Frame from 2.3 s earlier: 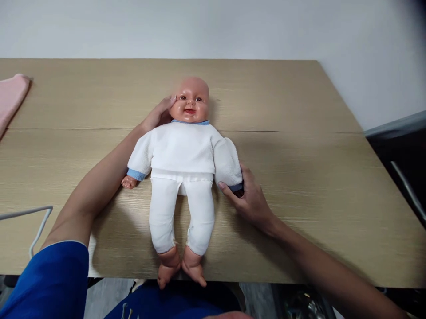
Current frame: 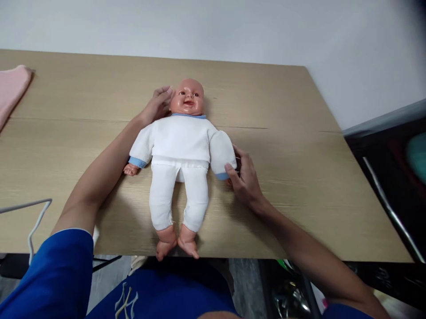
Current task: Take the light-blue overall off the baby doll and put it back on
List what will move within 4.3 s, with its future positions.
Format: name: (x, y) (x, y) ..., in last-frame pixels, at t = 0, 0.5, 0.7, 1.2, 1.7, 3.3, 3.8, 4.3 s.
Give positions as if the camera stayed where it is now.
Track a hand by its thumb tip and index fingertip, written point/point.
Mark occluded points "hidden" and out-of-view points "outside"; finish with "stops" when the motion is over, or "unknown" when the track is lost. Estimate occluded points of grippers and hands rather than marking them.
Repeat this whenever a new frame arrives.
baby doll in white top: (181, 155) (192, 279) stops
light-blue doll overall: hidden (224, 289) (224, 289) (210, 241) (208, 245) outside outside outside
right hand: (225, 165)/(230, 147) (228, 188)/(223, 172) (213, 254)/(211, 240) (211, 256)/(206, 247) (233, 243)/(232, 228) outside outside outside/(224, 303)

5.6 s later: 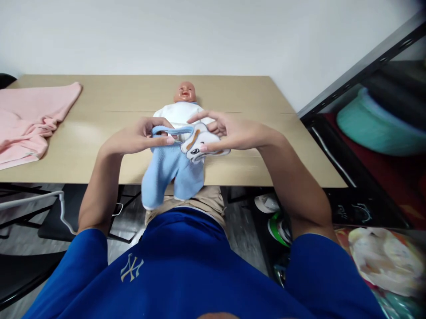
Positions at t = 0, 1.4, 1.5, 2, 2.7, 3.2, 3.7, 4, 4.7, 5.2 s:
light-blue doll overall: (177, 161) (187, 178) (187, 178) (188, 176) (189, 165) (183, 170) (184, 166) (186, 152) (191, 153) (194, 146)
left hand: (179, 143)/(175, 137) (172, 165)/(179, 165) (174, 167)/(178, 169) (170, 172)/(172, 177) (177, 156)/(175, 154) (168, 162)/(166, 159) (167, 158)/(166, 148) (171, 150)/(170, 147) (188, 142)/(183, 134) (190, 142)/(183, 139)
right hand: (199, 156)/(187, 128) (198, 193)/(178, 172) (197, 190)/(180, 175) (189, 190)/(177, 167) (188, 154)/(187, 153) (179, 160)/(181, 152) (181, 161)/(181, 146) (184, 148)/(182, 143) (200, 143)/(198, 133) (204, 139)/(204, 135)

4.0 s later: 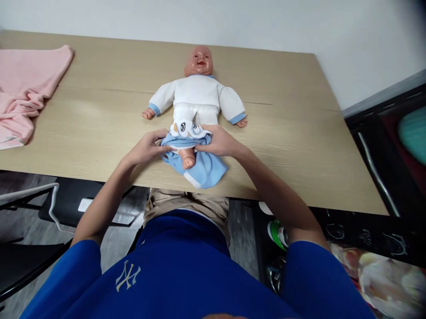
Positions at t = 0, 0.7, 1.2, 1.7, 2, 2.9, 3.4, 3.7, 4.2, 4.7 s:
light-blue doll overall: (194, 152) (202, 157) (207, 151) (207, 149) (207, 152) (204, 144) (212, 154) (206, 164) (203, 160) (203, 155)
left hand: (177, 150)/(175, 144) (199, 143)/(194, 130) (202, 146)/(193, 137) (196, 152)/(199, 145) (199, 158)/(197, 154) (197, 149)/(196, 145) (214, 157)/(212, 147) (205, 159)/(209, 147) (207, 155)/(210, 140) (204, 152)/(212, 136)
right hand: (192, 148)/(190, 140) (215, 148)/(212, 131) (222, 144)/(221, 136) (223, 133)/(213, 138) (220, 169)/(213, 160) (225, 154)/(210, 146) (216, 160)/(220, 151) (217, 168)/(220, 166) (220, 158)/(219, 153) (214, 161)/(225, 142)

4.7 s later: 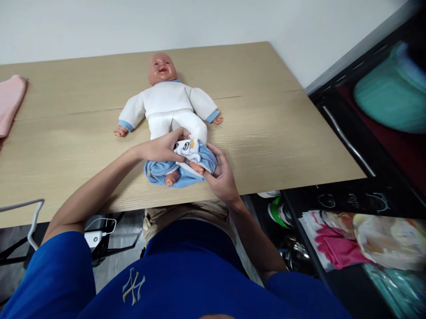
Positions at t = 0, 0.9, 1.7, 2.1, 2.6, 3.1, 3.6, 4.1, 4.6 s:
baby doll in white top: (168, 109) (167, 112) (168, 101) (169, 101) (168, 97) (171, 102) (170, 104) (170, 106) (167, 109)
light-blue doll overall: (186, 163) (182, 156) (175, 133) (178, 134) (176, 131) (178, 132) (175, 132) stops
left hand: (186, 161)/(191, 142) (179, 162)/(171, 145) (157, 119)/(152, 122) (151, 119)/(149, 126) (156, 115)/(149, 116) (151, 117)/(147, 121) (147, 112)/(147, 119) (144, 107)/(144, 114) (139, 108)/(139, 112)
right hand: (199, 167)/(205, 145) (201, 145)/(202, 142) (192, 111)/(195, 117) (195, 112)/(196, 121) (184, 108)/(193, 112) (198, 109)/(197, 116) (196, 111)/(201, 119) (193, 106)/(198, 113) (167, 90)/(164, 85)

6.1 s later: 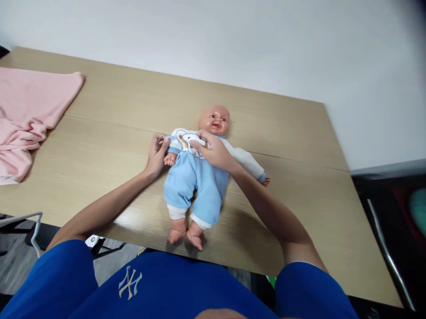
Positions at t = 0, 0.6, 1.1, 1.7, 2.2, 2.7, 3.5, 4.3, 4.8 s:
baby doll in white top: (202, 161) (202, 158) (203, 155) (208, 159) (210, 160) (210, 162) (209, 164) stops
light-blue doll overall: (197, 175) (199, 174) (199, 172) (206, 176) (207, 175) (208, 177) (205, 178) stops
left hand: (169, 137)/(166, 141) (181, 129)/(175, 132) unknown
right hand: (187, 142)/(194, 146) (198, 138)/(199, 141) (202, 137)/(203, 141) (211, 147)/(218, 152) (216, 152)/(225, 156) (247, 179)/(256, 162) (229, 165)/(234, 151) (249, 152)/(242, 156) unknown

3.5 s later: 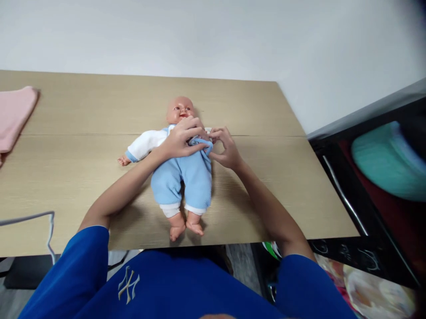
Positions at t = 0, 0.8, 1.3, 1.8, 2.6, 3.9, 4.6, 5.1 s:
left hand: (212, 146)/(207, 143) (205, 136)/(201, 134) (195, 129)/(195, 126) (193, 131)/(195, 123) (193, 138)/(189, 132) (175, 216)/(157, 189) (174, 235)/(166, 212) (200, 242)/(197, 205)
right hand: (202, 153)/(204, 139) (217, 137)/(213, 142) unknown

